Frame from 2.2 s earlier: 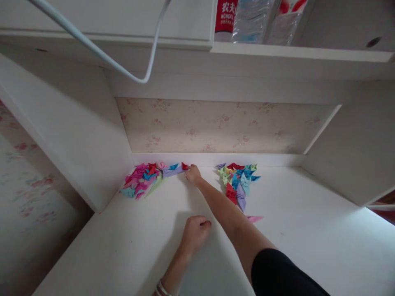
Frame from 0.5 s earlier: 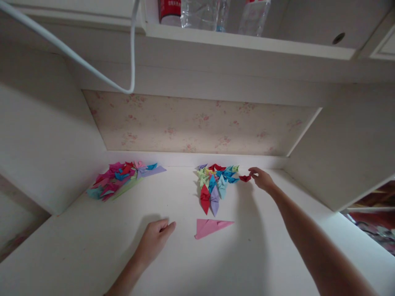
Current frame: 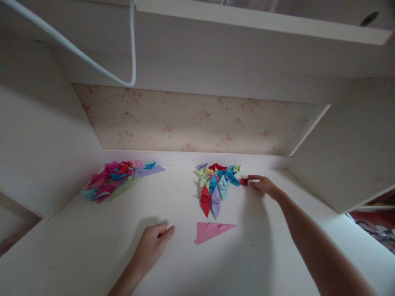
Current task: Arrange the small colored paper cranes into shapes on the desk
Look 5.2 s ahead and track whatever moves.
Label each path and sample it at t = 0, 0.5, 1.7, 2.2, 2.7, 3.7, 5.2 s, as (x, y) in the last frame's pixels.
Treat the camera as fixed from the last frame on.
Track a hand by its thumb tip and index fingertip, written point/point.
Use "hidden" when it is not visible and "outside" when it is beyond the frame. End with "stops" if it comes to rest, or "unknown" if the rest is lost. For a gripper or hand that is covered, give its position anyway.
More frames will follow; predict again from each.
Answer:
lavender paper airplane: (149, 172) (149, 172) (149, 172) (149, 172) (149, 170) (165, 195) (217, 229)
left hand: (173, 227)/(160, 240) (173, 226)/(160, 240) (174, 230)/(162, 243) (166, 210)/(161, 223) (158, 176)/(160, 174) (169, 187)/(168, 187) (211, 229)/(213, 221)
right hand: (252, 183)/(249, 177) (248, 177)/(245, 176) (234, 206)/(232, 202) (174, 252)/(172, 255) (178, 252)/(174, 257) (177, 250)/(174, 253) (174, 278)/(171, 286)

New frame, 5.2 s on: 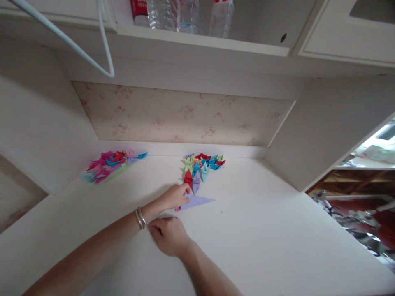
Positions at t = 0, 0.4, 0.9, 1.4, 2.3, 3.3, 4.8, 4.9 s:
left hand: (187, 200)/(190, 195) (189, 203)/(189, 197) (173, 195)/(163, 202) (152, 214)/(142, 218) (151, 212)/(140, 217) stops

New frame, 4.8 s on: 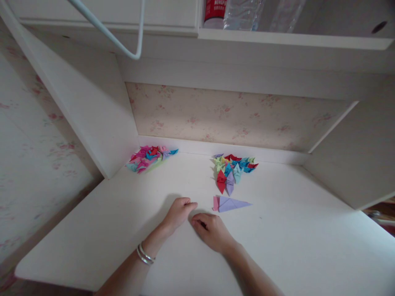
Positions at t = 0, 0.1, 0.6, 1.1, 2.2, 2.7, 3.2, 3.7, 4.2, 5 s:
pale blue paper crane: (132, 167) (132, 167) (132, 167) (130, 166) (162, 172) (209, 201) (205, 201) (203, 199) (203, 197) (200, 206)
left hand: (196, 204)/(186, 208) (196, 204)/(185, 208) (193, 199)/(195, 204) (196, 201)/(190, 209) unknown
right hand: (196, 221)/(192, 226) (197, 222)/(192, 226) (172, 177)/(169, 179) (122, 179)/(126, 170) (164, 172)/(164, 167) (214, 199)/(213, 197) (212, 197)/(210, 192) (211, 198)/(209, 194) (212, 197)/(212, 193) (214, 198)/(204, 195)

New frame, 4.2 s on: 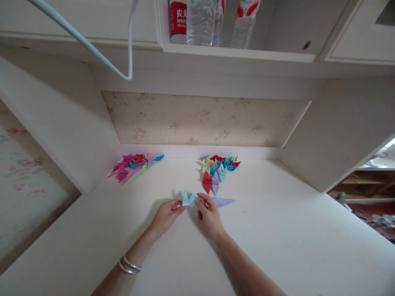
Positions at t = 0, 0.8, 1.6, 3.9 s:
pale blue paper crane: (189, 200) (186, 210) (187, 217) (225, 187)
left hand: (187, 206)/(189, 204) (183, 218)/(179, 218) (183, 226)/(180, 223) (225, 184)/(223, 189)
right hand: (196, 198)/(197, 195) (196, 199)/(188, 198) (190, 214)/(188, 216) (188, 223)/(189, 225)

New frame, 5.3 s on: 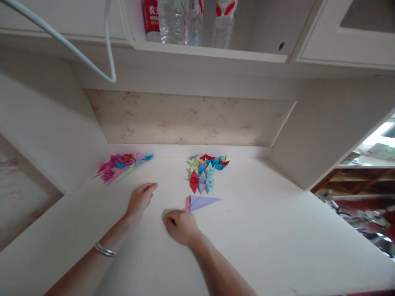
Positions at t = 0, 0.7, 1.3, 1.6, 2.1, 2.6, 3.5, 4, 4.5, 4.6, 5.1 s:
magenta paper crane: (107, 176) (107, 176) (105, 176) (107, 175) (150, 187) (153, 192) (146, 194) (147, 200) (150, 200) (151, 199) (153, 198)
left hand: (159, 184)/(157, 188) (144, 195)/(137, 202) (133, 196)/(130, 201) (136, 196)/(133, 200) (141, 189)/(145, 187) (149, 197)/(150, 187) (143, 193)/(147, 196) (145, 196)/(148, 201) (144, 196)/(148, 196) (144, 198)/(148, 195) (150, 204)/(154, 195)
right hand: (170, 219)/(165, 224) (146, 177)/(144, 179) (108, 183)/(107, 183) (109, 175)/(110, 177) (150, 187)/(151, 188) (155, 198)/(151, 196) (153, 194)/(156, 190) (145, 206)/(150, 192) (144, 206)/(150, 194) (145, 204)/(152, 192) (147, 203)/(153, 192)

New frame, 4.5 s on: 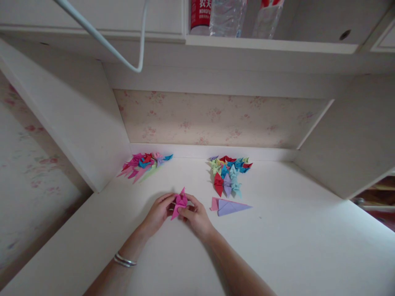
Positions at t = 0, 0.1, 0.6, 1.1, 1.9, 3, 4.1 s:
magenta paper crane: (180, 202) (182, 201) (183, 201) (182, 201) (181, 201) (183, 197) (253, 178)
left hand: (177, 198)/(179, 198) (177, 200)/(179, 197) (184, 207)/(185, 197) (182, 202)/(179, 193) stops
right hand: (178, 209)/(180, 196) (180, 206)/(182, 194) (180, 206)/(182, 194) (179, 204)/(180, 203) (180, 203)/(178, 206) (187, 196)/(184, 198) (257, 178)/(254, 177)

